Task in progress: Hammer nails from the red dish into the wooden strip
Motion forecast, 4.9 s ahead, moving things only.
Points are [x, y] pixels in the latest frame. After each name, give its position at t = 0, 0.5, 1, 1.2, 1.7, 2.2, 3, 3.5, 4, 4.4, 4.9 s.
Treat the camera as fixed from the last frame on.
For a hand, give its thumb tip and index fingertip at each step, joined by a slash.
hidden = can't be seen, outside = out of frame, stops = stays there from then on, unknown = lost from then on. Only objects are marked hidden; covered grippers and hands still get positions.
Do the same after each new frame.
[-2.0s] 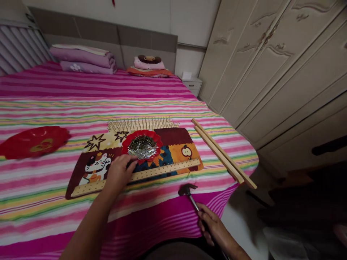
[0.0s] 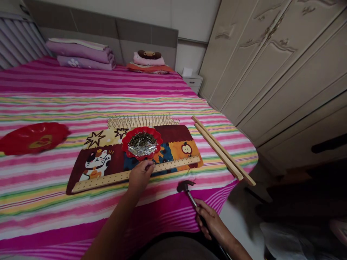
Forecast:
claw hammer: [193, 201] [172, 170] [179, 190] [185, 196] [189, 194] [189, 194] [190, 195] [191, 197] [191, 197] [191, 198] [164, 169]
metal nail: hidden hidden hidden hidden hidden [141, 147] [141, 163] [149, 165] stops
left hand: [153, 165]/[154, 165] [154, 166]/[156, 167] [154, 166]/[156, 168] [152, 164]/[154, 163] [144, 151]/[144, 154] [143, 147]/[142, 148] [141, 165]/[139, 162] [150, 164]/[148, 165] [151, 165]/[151, 166] [150, 166]/[152, 168] [150, 167]/[152, 170]
right hand: [196, 206]/[191, 198] [179, 182]/[172, 171] [186, 200]/[178, 191] [193, 205]/[186, 197] [194, 200]/[188, 195] [194, 200]/[189, 194] [194, 200]/[189, 194] [194, 200]/[189, 194] [195, 201]/[190, 195] [193, 203]/[189, 196] [171, 179]/[163, 170]

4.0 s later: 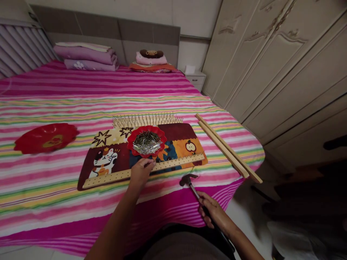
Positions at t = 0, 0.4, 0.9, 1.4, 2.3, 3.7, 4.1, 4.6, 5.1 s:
claw hammer: [196, 194] [195, 195] [169, 166] [194, 195] [194, 203] stops
metal nail: hidden hidden hidden hidden hidden hidden [138, 164] [144, 155] [151, 153]
left hand: [155, 162]/[155, 163] [155, 164]/[156, 165] [155, 165]/[157, 167] [147, 161]/[150, 161] [147, 161]/[147, 164] [139, 158]/[139, 159] [141, 166]/[139, 166] [142, 162]/[145, 160] [147, 161]/[150, 159]
right hand: [200, 198]/[195, 192] [198, 200]/[193, 193] [176, 175]/[168, 167] [199, 205]/[191, 196] [200, 212]/[194, 205] [199, 212]/[193, 204] [199, 212]/[193, 205] [199, 212]/[191, 208] [199, 213]/[192, 210]

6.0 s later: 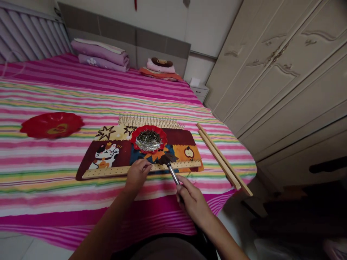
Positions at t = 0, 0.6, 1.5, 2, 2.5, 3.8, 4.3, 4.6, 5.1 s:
claw hammer: [173, 174] [165, 170] [169, 173] [176, 188] [189, 200] stops
left hand: [150, 165]/[151, 167] [150, 165]/[151, 168] [150, 165]/[152, 167] [150, 169]/[150, 163] [146, 169]/[148, 164] [141, 150]/[140, 152] [138, 158]/[141, 155] [138, 162]/[139, 159] [145, 160]/[145, 158]
right hand: [178, 185]/[172, 175] [171, 181]/[165, 169] [175, 184]/[169, 172] [182, 198]/[176, 186] [194, 208]/[188, 200] [193, 205]/[189, 199] stops

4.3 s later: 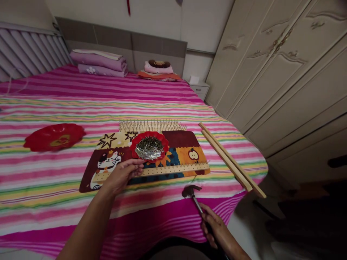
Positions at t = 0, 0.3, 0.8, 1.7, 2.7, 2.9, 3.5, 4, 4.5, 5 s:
claw hammer: [197, 204] [197, 205] [198, 206] [198, 206] [175, 188] [186, 203] [195, 206] stops
metal nail: [144, 162] [143, 167] [148, 167] [153, 166] [154, 169] hidden hidden hidden hidden hidden
metal nail: hidden hidden hidden hidden hidden hidden hidden [144, 156] [144, 168] [147, 167]
left hand: [141, 166]/[143, 162] [140, 170]/[142, 167] [148, 167]/[148, 165] [154, 166]/[154, 166] [154, 170]/[154, 170] [148, 166]/[150, 164] [149, 156]/[149, 159] [143, 158]/[144, 156] [145, 169]/[145, 166] [148, 167]/[147, 166]
right hand: [202, 211]/[198, 203] [202, 211]/[197, 203] [202, 211]/[198, 203] [201, 213]/[197, 204] [182, 199]/[174, 187] [193, 214]/[185, 203] [200, 212]/[195, 204] stops

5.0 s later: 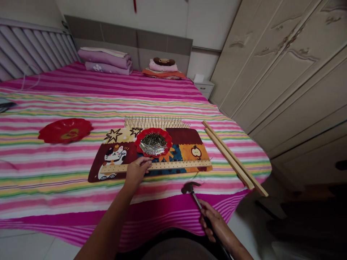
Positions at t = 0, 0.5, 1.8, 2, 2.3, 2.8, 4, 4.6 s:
claw hammer: [197, 201] [182, 181] [197, 200] [197, 201] [196, 200] [196, 200] [197, 202] [187, 196]
metal nail: hidden hidden hidden hidden hidden [143, 148] [145, 162] [148, 163]
left hand: [152, 161]/[151, 160] [152, 163]/[153, 165] [148, 150]/[149, 151] [148, 150]/[150, 152] [149, 149]/[150, 151] [143, 150]/[143, 148] [148, 162]/[145, 161] [147, 164]/[148, 165]
right hand: [202, 207]/[197, 198] [187, 189]/[182, 177] [202, 206]/[197, 200] [202, 207]/[197, 200] [202, 207]/[197, 200] [201, 207]/[196, 199] [201, 207]/[197, 199] [191, 204]/[187, 193]

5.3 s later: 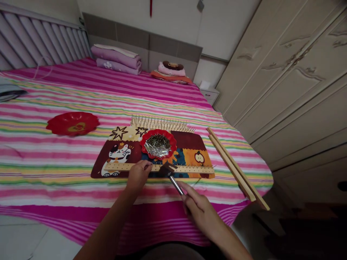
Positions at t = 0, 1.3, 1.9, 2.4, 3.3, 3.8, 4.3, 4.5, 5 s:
claw hammer: [176, 186] [198, 207] [197, 207] [198, 208] [197, 208] [197, 208] [197, 209] [195, 209] [164, 172]
metal nail: hidden [146, 150] [147, 154] [132, 170] [142, 159] [146, 162] [147, 162] stops
left hand: [151, 165]/[153, 167] [147, 149]/[144, 154] [147, 157]/[146, 153] [131, 173]/[130, 174] [144, 160]/[140, 158] [149, 162]/[145, 161] [149, 163]/[146, 163] [147, 164]/[147, 164] [147, 165]/[148, 166]
right hand: [183, 195]/[175, 183] [204, 214]/[197, 206] [202, 214]/[197, 205] [202, 214]/[197, 206] [203, 213]/[197, 205] [202, 214]/[197, 205] [202, 214]/[197, 205] [199, 216]/[194, 207] [170, 183]/[163, 171]

